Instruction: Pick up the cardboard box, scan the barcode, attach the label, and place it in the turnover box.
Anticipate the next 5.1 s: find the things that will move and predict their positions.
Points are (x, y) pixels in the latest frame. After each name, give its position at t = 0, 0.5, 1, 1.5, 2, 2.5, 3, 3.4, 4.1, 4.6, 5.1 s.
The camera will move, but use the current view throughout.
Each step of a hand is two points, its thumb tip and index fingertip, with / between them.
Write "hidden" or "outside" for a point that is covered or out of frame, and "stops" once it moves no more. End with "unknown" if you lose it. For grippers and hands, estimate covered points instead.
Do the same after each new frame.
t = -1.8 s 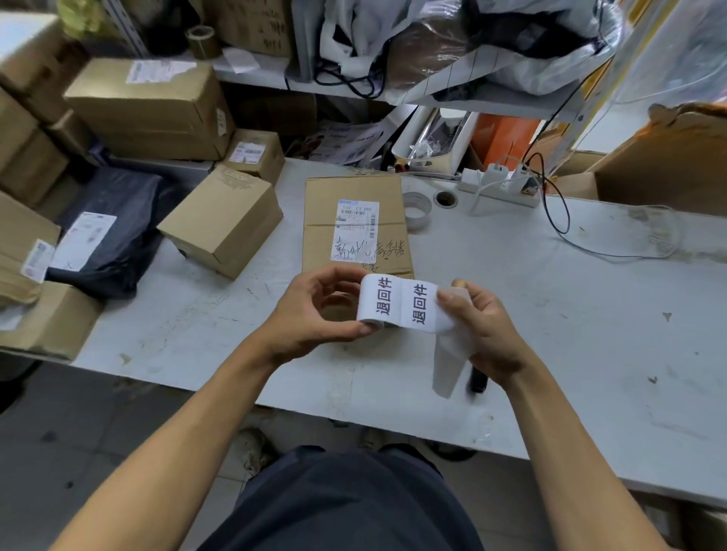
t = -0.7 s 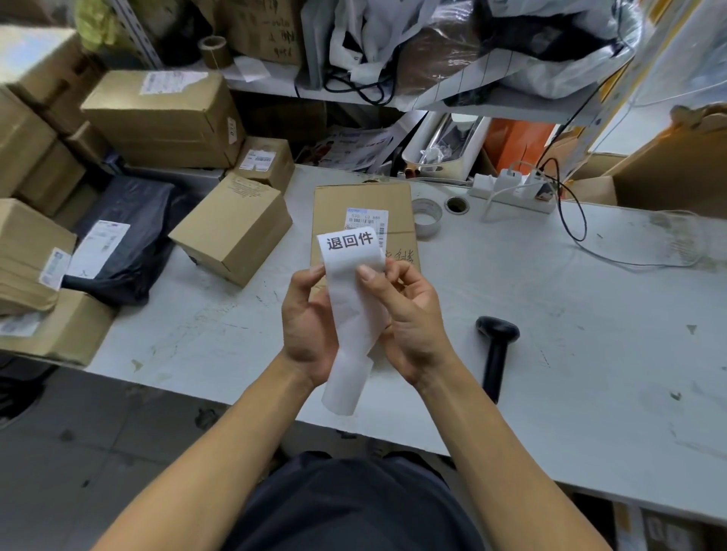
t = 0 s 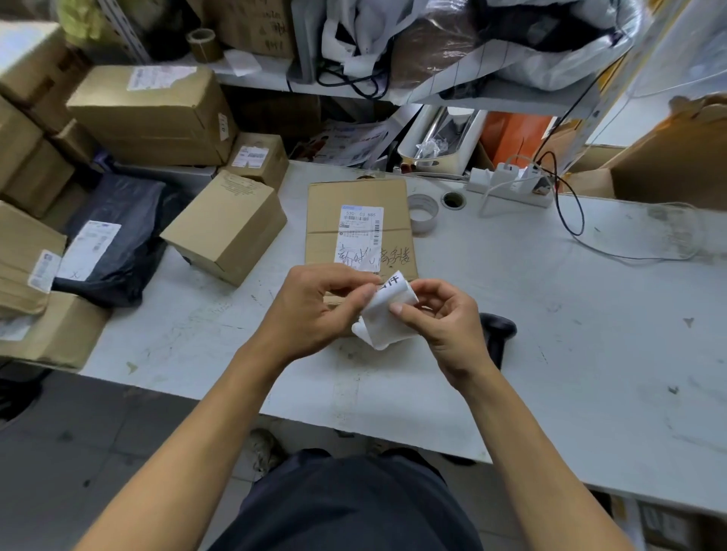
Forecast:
roll of white labels: (389, 312) (392, 321) (408, 335) (431, 354) stops
cardboard box with handwriting: (359, 236) (359, 236) (359, 236) (359, 236) (329, 206) outside outside outside outside outside outside
white return sticker: (390, 284) (399, 298) (333, 263) (347, 279) (351, 260) (621, 311) outside outside outside outside outside
left hand: (370, 286)/(379, 271) (387, 297)/(397, 303) (319, 254)/(335, 271) (350, 305)/(346, 281) (330, 258)/(314, 212) (576, 299)/(598, 218) outside outside outside outside/(686, 502) outside/(696, 523)
right hand: (392, 308)/(404, 291) (395, 311)/(406, 306) (411, 333)/(417, 327) (420, 307)/(440, 294) (411, 259)/(410, 246) outside outside outside outside outside outside

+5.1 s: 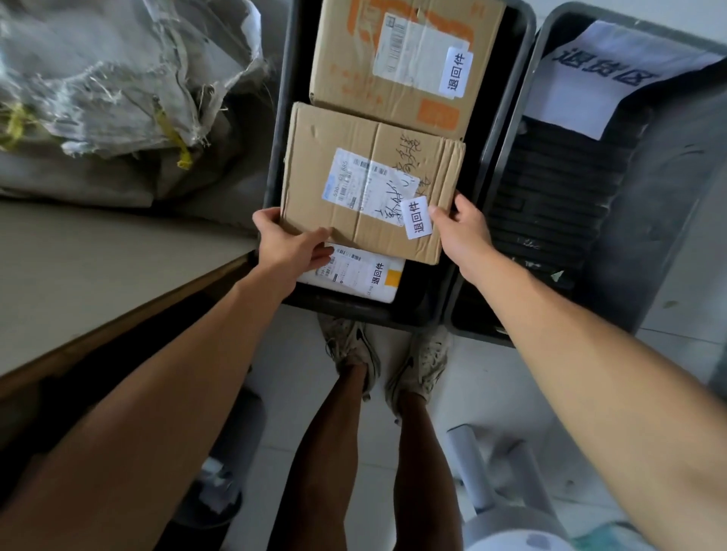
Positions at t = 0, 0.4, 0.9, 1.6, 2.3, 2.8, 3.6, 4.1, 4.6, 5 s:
cardboard box with handwriting: (371, 184) (396, 191) (391, 193) (391, 195) (381, 202) (381, 202) hidden hidden hidden hidden
white return sticker: (416, 217) (441, 223) (438, 224) (439, 225) (451, 237) hidden hidden hidden hidden hidden
cardboard box with orange print: (407, 62) (407, 62) (408, 42) (444, 47) (444, 47) (444, 47) hidden hidden hidden hidden
left hand: (328, 230)/(287, 214) (339, 236)/(310, 222) (329, 68)/(313, 64) (314, 124)/(306, 148) (320, 240)/(307, 224) unknown
right hand: (433, 205)/(433, 196) (462, 212)/(484, 197) (464, 206)/(484, 175) (464, 208)/(483, 187) (511, 277)/(518, 249) unknown

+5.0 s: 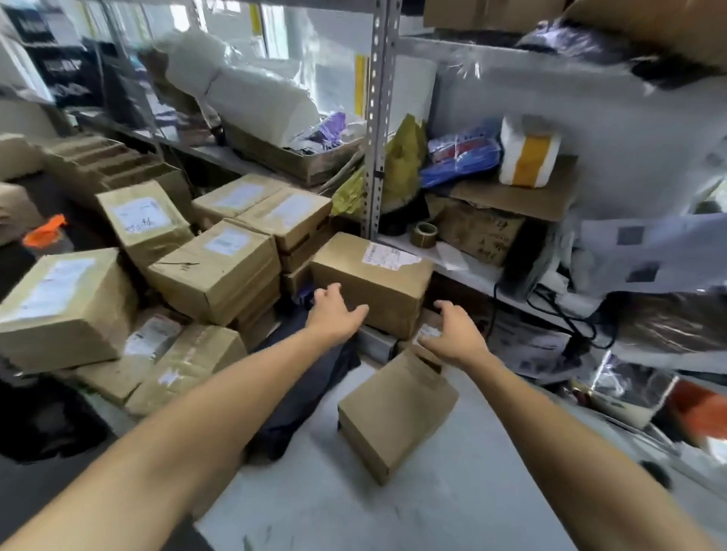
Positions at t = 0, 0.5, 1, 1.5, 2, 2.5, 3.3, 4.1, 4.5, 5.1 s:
long cardboard box with torn label: (373, 281) (370, 281) (412, 287) (562, 460) outside (589, 544) (581, 539) outside outside outside
left hand: (367, 303)/(336, 284) (372, 288)/(331, 287) (419, 303)/(370, 281) (578, 515)/(509, 407) outside/(578, 488) outside/(537, 465) outside/(524, 463) (564, 550)/(536, 521) outside outside
right hand: (418, 335)/(436, 302) (397, 307)/(432, 255) (416, 356)/(486, 314) outside outside outside outside outside outside outside

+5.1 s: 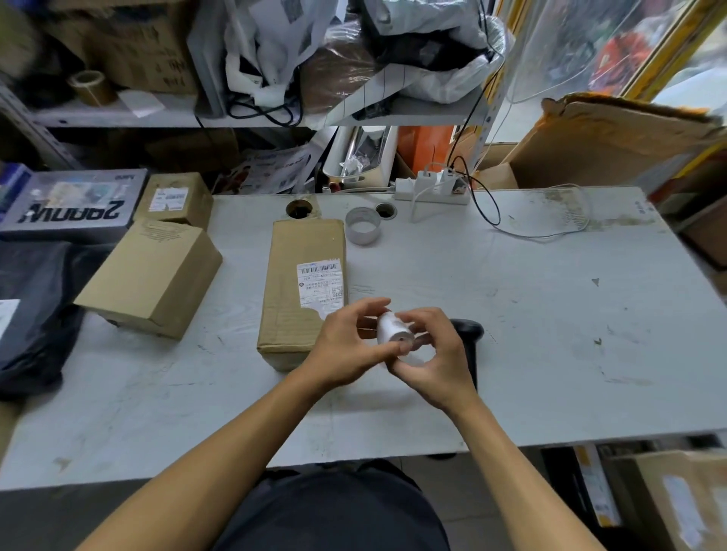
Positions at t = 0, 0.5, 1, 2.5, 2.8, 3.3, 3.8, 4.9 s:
roll of white labels: (394, 331) (384, 318) (402, 325) (412, 348) (396, 381) (392, 386) stops
long cardboard box with torn label: (303, 290) (303, 290) (303, 290) (303, 290) (303, 290) (303, 290) (303, 290) (488, 260)
white return sticker: hidden hidden (386, 315) (337, 285) (346, 307) (354, 339) (308, 324) (472, 325)
left hand: (406, 347)/(388, 300) (388, 323)/(384, 296) (364, 317)/(359, 306) (319, 282)/(328, 285) (327, 300)/(322, 310) (343, 331)/(327, 336) (298, 321)/(291, 311) (446, 317)/(442, 249)
right hand: (386, 353)/(397, 315) (388, 325)/(376, 296) (401, 345)/(399, 311) (407, 352)/(423, 338) (384, 389)/(395, 374) (357, 333)/(328, 316) (311, 323)/(320, 293) (460, 336)/(501, 291)

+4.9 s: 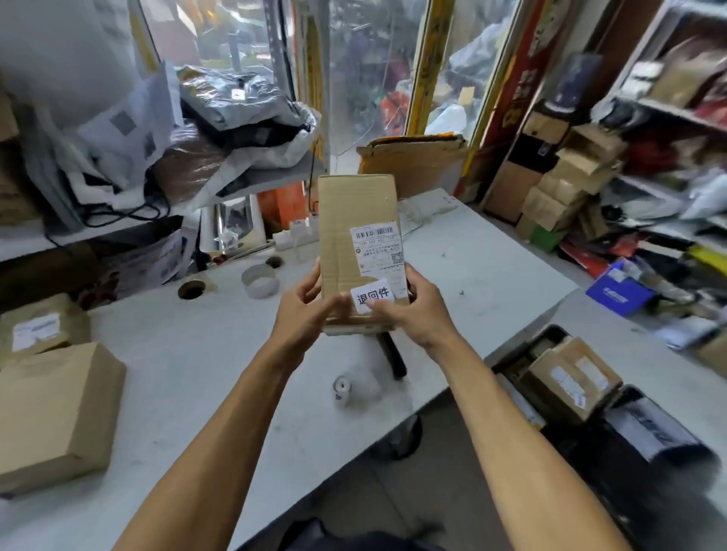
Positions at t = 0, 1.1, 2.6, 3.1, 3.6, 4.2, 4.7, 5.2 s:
long cardboard box with torn label: (362, 252) (646, 393) (539, 400) (548, 403) (548, 403) hidden hidden hidden
white return sticker: (371, 296) (646, 430) hidden (570, 421) (570, 421) hidden hidden hidden
left hand: (353, 297)/(332, 259) (623, 393)/(632, 405) (516, 392)/(506, 387) (582, 373)/(571, 374) (595, 300)/(577, 288) (406, 424)/(368, 421) (215, 530)/(165, 537) (114, 432)/(45, 437)
right hand: (368, 307)/(379, 269) (632, 405)/(668, 421) (557, 433)/(568, 407) (621, 406)/(619, 406) (626, 297)/(617, 287) (433, 352)/(408, 325) (255, 424)/(229, 391) (147, 383)/(137, 358)

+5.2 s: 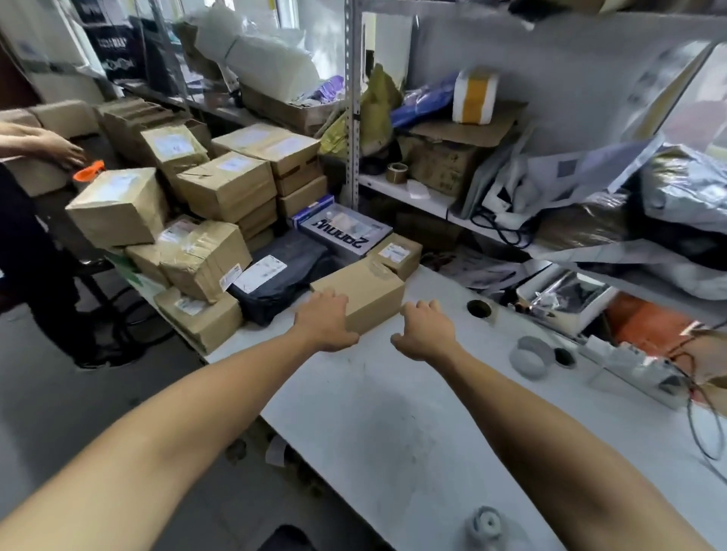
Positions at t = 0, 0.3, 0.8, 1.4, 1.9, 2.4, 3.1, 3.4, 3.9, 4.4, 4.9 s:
black barcode scanner: outside outside outside outside outside (589, 528) (614, 409) (620, 411) (643, 408) (661, 409) (655, 420)
small plain cardboard box: (361, 293) (363, 295) (396, 310) (478, 347) (507, 374) (512, 391) (493, 377) (492, 380) stops
left hand: (358, 335)/(342, 303) (362, 321)/(350, 276) (362, 275)/(368, 305) (436, 341)/(419, 323) (471, 376)/(457, 337) (483, 395)/(465, 352) (471, 381)/(450, 345) (467, 384)/(446, 348) (464, 380)/(445, 350) (462, 380)/(447, 352) (464, 383)/(455, 358)
right hand: (394, 332)/(406, 313) (397, 327)/(411, 312) (423, 297)/(416, 315) (506, 332)/(492, 340) (594, 461)/(633, 492) (583, 490)/(575, 510) (580, 383)/(584, 399) (587, 383)/(590, 398) (603, 381)/(605, 398) (618, 377)/(621, 396) (616, 389)/(619, 409)

